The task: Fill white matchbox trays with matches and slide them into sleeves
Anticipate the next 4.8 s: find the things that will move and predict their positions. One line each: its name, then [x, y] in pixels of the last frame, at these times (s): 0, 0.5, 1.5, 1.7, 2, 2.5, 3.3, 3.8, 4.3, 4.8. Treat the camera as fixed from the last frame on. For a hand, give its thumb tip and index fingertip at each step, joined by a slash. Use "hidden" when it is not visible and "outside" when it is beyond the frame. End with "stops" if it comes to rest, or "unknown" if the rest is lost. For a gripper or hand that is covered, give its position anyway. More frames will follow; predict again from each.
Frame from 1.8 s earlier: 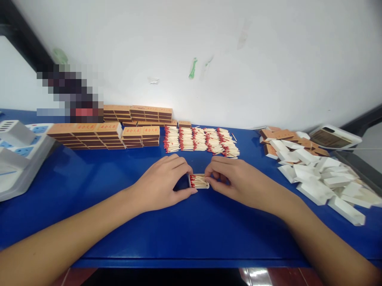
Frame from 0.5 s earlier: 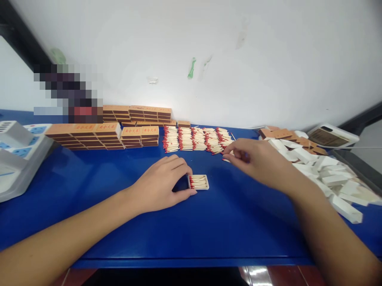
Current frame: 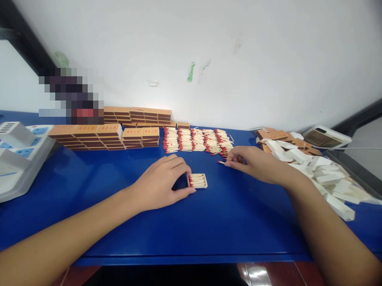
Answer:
red-tipped match: [223, 163] [198, 177] [198, 177] hidden hidden hidden hidden hidden hidden hidden
red-tipped match: hidden hidden hidden hidden [228, 158] [228, 159] [197, 176] [198, 177] hidden hidden
right hand: [224, 162]/[231, 167] [205, 179]/[207, 181] [202, 177]/[203, 180] [201, 177]/[201, 179] [230, 155]/[232, 158] [230, 157]/[235, 159] [203, 177]/[204, 179] [207, 176]/[207, 178] [223, 158]/[224, 161] [232, 160]/[233, 163]

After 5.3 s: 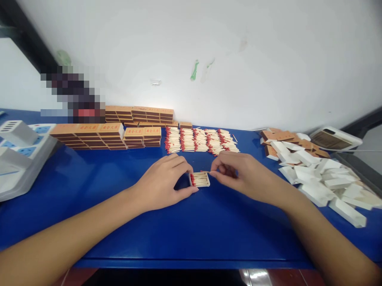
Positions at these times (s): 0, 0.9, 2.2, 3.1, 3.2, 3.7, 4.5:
red-tipped match: hidden [230, 161] [199, 176] stops
right hand: [215, 172]/[216, 175] [237, 159]/[238, 162] [205, 177]/[204, 179] [202, 177]/[200, 179] [201, 177]/[201, 178] [201, 174]/[203, 176] [203, 177]/[200, 178]

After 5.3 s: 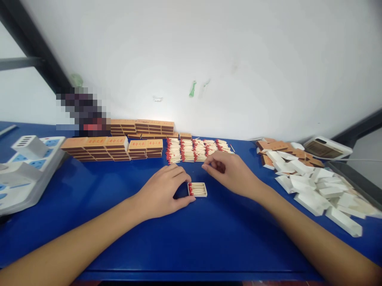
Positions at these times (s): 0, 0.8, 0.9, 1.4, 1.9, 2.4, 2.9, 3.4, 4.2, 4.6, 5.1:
white matchbox tray with matches: [197, 189] [193, 183] [192, 180] [189, 166] [189, 166] [190, 166] [192, 166] hidden hidden hidden hidden
orange matchbox sleeve: [186, 136] [185, 132] [190, 127] [206, 164] [204, 163] [207, 162] [207, 163] [195, 183] [145, 136] [138, 140] [137, 140]
left hand: [193, 198]/[190, 185] [190, 191]/[186, 181] [189, 187]/[185, 178] [185, 175]/[180, 164] [185, 175]/[181, 164] [186, 173]/[181, 162] [188, 175]/[183, 162] [197, 203]/[188, 178] [141, 140]/[139, 132] [139, 149]/[137, 133] [144, 153]/[148, 131]
right hand: [204, 165]/[206, 169] [184, 129]/[189, 132] [189, 126]/[196, 132] [205, 158]/[212, 167] [204, 159]/[210, 165] [205, 159]/[212, 167] [207, 154]/[207, 154] [198, 169]/[185, 181] [209, 157]/[200, 166] [209, 158]/[207, 173] [207, 159]/[205, 173]

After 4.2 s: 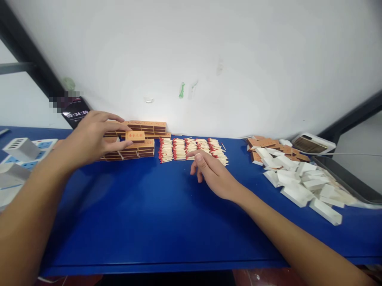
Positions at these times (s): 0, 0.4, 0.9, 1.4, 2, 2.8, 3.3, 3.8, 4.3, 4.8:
orange matchbox sleeve: [135, 136] [129, 141] [129, 141] [129, 140] [127, 141] [129, 142] [130, 142] [131, 142] [128, 140] [127, 140]
left hand: [132, 140]/[130, 132] [130, 149]/[129, 134] [136, 153]/[140, 132] [134, 153]/[139, 133] [128, 157]/[136, 138] [131, 156]/[135, 141] unknown
right hand: [195, 154]/[189, 164] [195, 155]/[195, 170] [193, 156]/[194, 170] [192, 157]/[196, 173] [190, 159]/[194, 172] [189, 163]/[191, 171] stops

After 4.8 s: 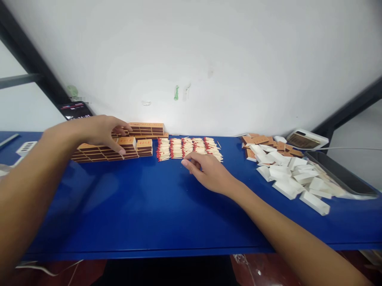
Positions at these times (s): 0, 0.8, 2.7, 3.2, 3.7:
left hand: [124, 152]/[129, 130] [117, 156]/[125, 143] [116, 150]/[124, 131] [116, 152]/[124, 132] [93, 154]/[104, 136]

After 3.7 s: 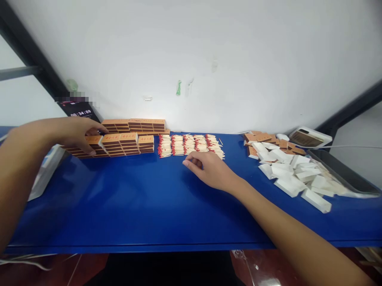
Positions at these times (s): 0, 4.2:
left hand: [93, 150]/[104, 132] [83, 152]/[99, 136]

